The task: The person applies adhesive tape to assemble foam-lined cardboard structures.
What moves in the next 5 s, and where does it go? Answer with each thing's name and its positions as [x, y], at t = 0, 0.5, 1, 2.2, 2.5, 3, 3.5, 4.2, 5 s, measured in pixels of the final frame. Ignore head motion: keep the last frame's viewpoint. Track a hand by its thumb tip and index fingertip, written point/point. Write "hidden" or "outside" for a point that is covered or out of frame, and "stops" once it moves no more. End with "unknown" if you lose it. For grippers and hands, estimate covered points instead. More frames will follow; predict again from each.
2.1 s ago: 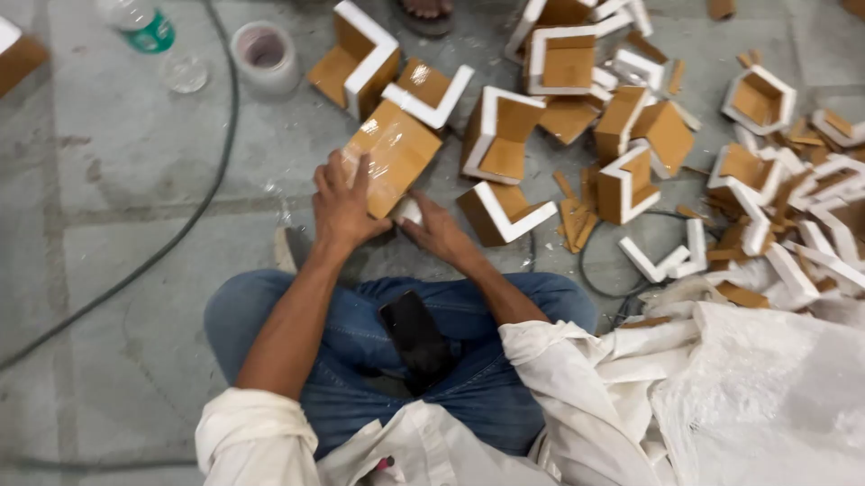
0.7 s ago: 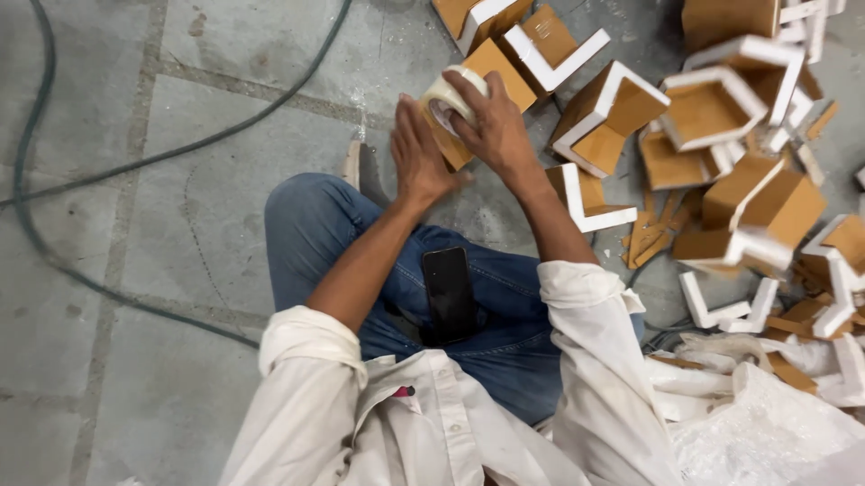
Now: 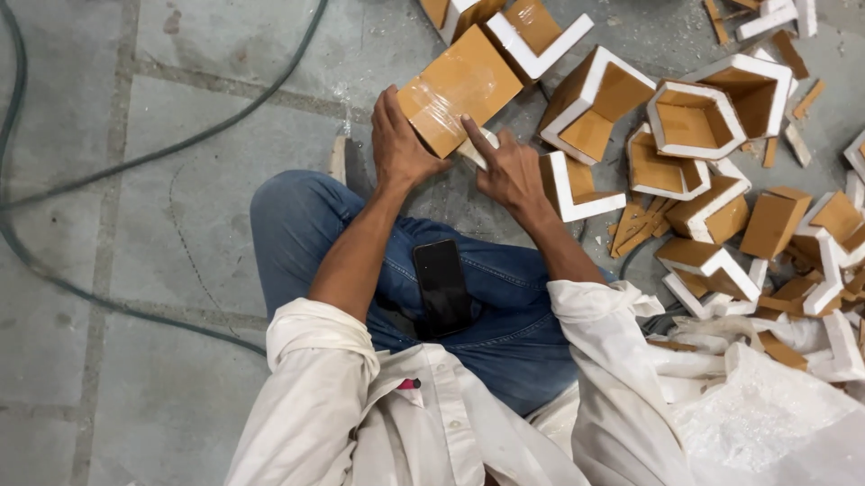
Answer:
taped foam-lined cardboard assembly: [459, 92] [458, 98] [469, 96] [499, 147] [495, 142] [489, 135] [467, 135] [448, 133] [431, 122]
clear packing tape roll: [477, 147] [463, 169] [466, 164] [476, 186] [478, 191] [481, 193] [477, 204] [486, 195] [525, 204]
left hand: [450, 161]/[391, 85] [448, 171]/[426, 93] [442, 169]/[445, 79] [475, 150]/[498, 126] [478, 150]/[492, 141] [473, 145]/[485, 140] [460, 154]/[474, 151] [448, 151]/[447, 148] [441, 144]/[459, 125]
right hand: [481, 162]/[465, 113] [470, 175]/[457, 119] [471, 179]/[457, 120] [475, 168]/[486, 139] [475, 154]/[490, 133] [461, 165]/[474, 143] [463, 174]/[460, 150] [458, 180]/[463, 184] [523, 186]/[516, 182]

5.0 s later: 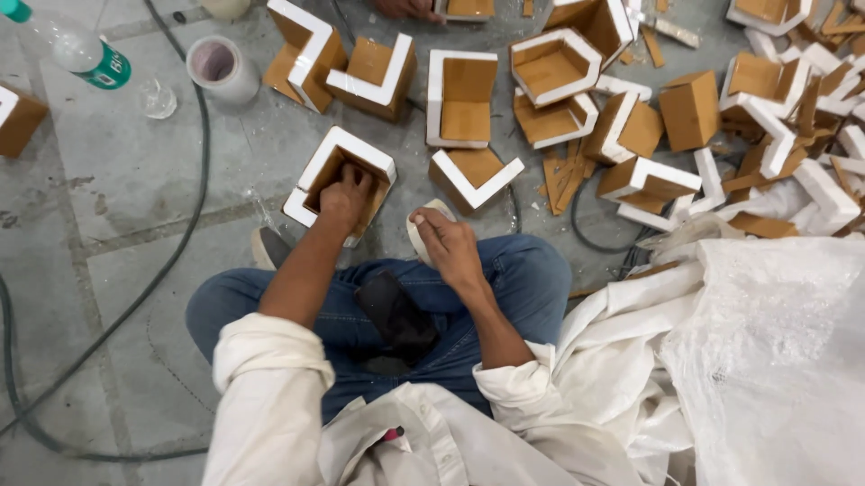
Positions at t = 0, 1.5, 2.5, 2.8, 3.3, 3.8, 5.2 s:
taped foam-lined cardboard assembly: [341, 182] [320, 153] [353, 159] [350, 158] [356, 147] [354, 155] [318, 135]
clear packing tape roll: [430, 232] [436, 233] [438, 245] [438, 245] [438, 246] [436, 246] [440, 192]
left hand: [359, 197]/[368, 173] [335, 218]/[332, 181] [339, 187]/[327, 171] [326, 167]/[322, 158] [298, 165]/[308, 164] [285, 155]/[323, 168] [261, 160]/[301, 163]
right hand: [418, 218]/[414, 215] [423, 222]/[419, 220] [436, 222]/[429, 219] [437, 224]/[429, 219] [436, 223]/[428, 221] [435, 224]/[428, 220] [426, 203]/[447, 171]

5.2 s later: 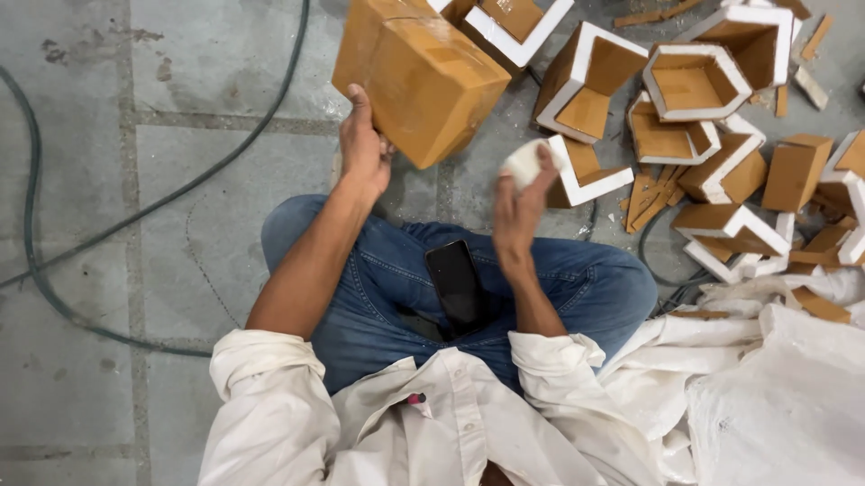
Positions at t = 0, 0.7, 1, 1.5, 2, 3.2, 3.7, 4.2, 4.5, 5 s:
taped foam-lined cardboard assembly: [416, 76] [407, 70] [413, 90] outside [817, 111] hidden hidden hidden hidden hidden
clear packing tape roll: [528, 167] [533, 162] [577, 167] [583, 162] [575, 144] [587, 168] [509, 177] [510, 188] [500, 204] [434, 176]
left hand: [354, 88]/[390, 101] [352, 82]/[374, 76] [351, 80]/[365, 72] outside outside/[832, 66] [488, 166]/[490, 149] [505, 187]/[505, 173] [507, 212]/[517, 192] [509, 161]/[524, 152] [495, 130]/[475, 92]
right hand: [511, 176]/[541, 147] [502, 182]/[502, 146] [572, 172]/[592, 134] [615, 151]/[613, 134] [566, 141]/[575, 98] [608, 157]/[595, 146] [502, 182]/[497, 150] [505, 197]/[494, 175] [488, 217]/[469, 205] [743, 162]/[843, 183]

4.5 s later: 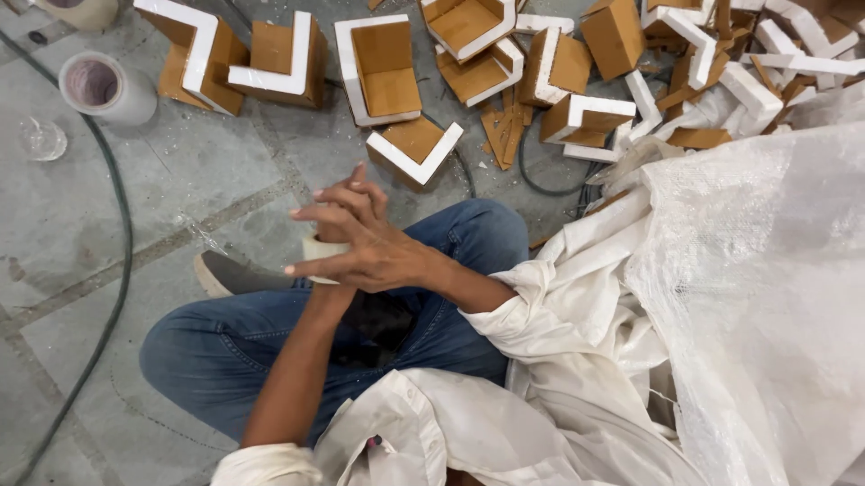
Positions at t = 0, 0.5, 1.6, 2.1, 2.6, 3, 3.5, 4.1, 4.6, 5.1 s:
clear packing tape roll: [328, 259] [257, 259] [284, 296] [285, 295] [285, 289] [285, 290] [294, 286] [282, 289] stops
foam-lined cardboard corner piece: [587, 121] [587, 121] [367, 195] [365, 200] [364, 200] [360, 202] [358, 198] [332, 176] stops
left hand: [335, 198]/[343, 185] [288, 189]/[254, 157] [361, 268]/[313, 195] [357, 265]/[320, 201] [358, 259]/[323, 196] [356, 257]/[321, 196] [355, 246]/[319, 192] [327, 230]/[275, 190] [330, 231]/[281, 186] [332, 229]/[281, 186]
right hand: [325, 276]/[293, 280] [550, 87]/[633, 72] [353, 180]/[346, 131] [356, 175]/[351, 142] [353, 172]/[348, 141] [352, 172]/[345, 139] [355, 173]/[363, 123] [373, 155]/[392, 106] [366, 161]/[381, 112] [415, 140]/[426, 77]

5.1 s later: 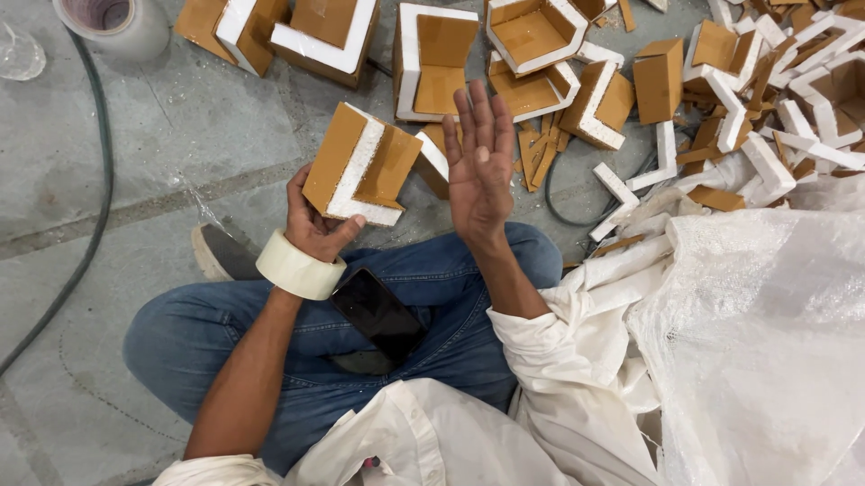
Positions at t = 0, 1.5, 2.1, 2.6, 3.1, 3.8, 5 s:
clear packing tape roll: [300, 266] [303, 270] [300, 275] [283, 269] [272, 264] [264, 263] [301, 250]
foam-lined cardboard corner piece: [361, 166] [373, 170] [385, 160] [386, 170] [329, 130] [312, 101] [401, 124]
foam-lined cardboard corner piece: [441, 158] [441, 158] [441, 158] [441, 158] [459, 164] [355, 174] hidden
left hand: [360, 219]/[317, 165] [362, 224]/[322, 168] [337, 208]/[316, 163] [370, 240]/[291, 153] [334, 190]/[269, 164] [231, 181]/[176, 158] [287, 183]/[281, 164]
right hand: [481, 153]/[499, 94] [442, 165]/[466, 98] [396, 184]/[403, 144] [417, 190]/[411, 163] [457, 203]/[473, 156] [347, 182]/[362, 169] [343, 105]/[335, 112]

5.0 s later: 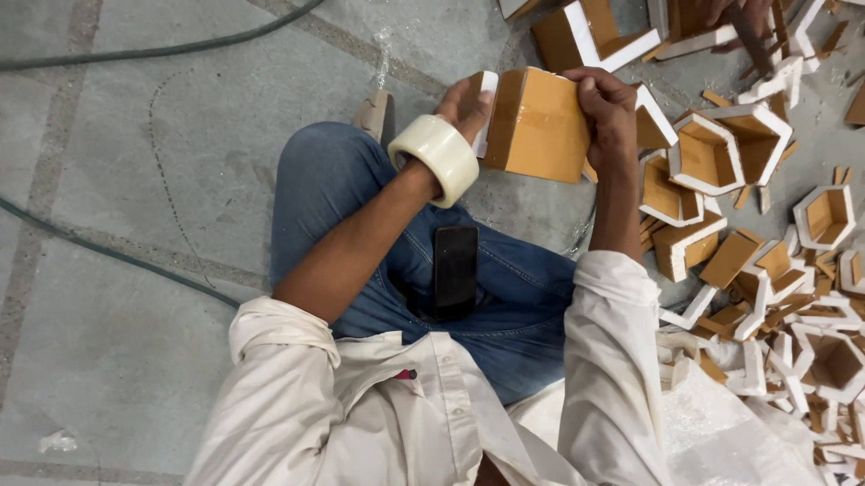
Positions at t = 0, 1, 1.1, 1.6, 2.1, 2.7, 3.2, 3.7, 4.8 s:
clear packing tape roll: [434, 159] [443, 163] [446, 160] [441, 157] [438, 147] [551, 103] [509, 112] [523, 143] [528, 152]
foam-lined cardboard corner piece: [537, 124] [517, 107] [521, 105] [517, 102] [521, 109] [521, 109] [521, 109] [521, 109] [526, 119]
left hand: [488, 98]/[473, 79] [511, 124]/[484, 84] [516, 121]/[492, 82] [520, 130]/[475, 84] [491, 73]/[487, 41] [464, 123]/[476, 108] [461, 65]/[468, 55] [401, 77]/[369, 80] [446, 87]/[460, 95]
right hand: [583, 76]/[569, 75] [561, 131]/[544, 123] [562, 132]/[545, 122] [570, 137]/[561, 124] [514, 198]/[553, 157] [552, 153]/[586, 103] [525, 147]/[577, 94] [535, 169]/[535, 130] [539, 177]/[552, 141]

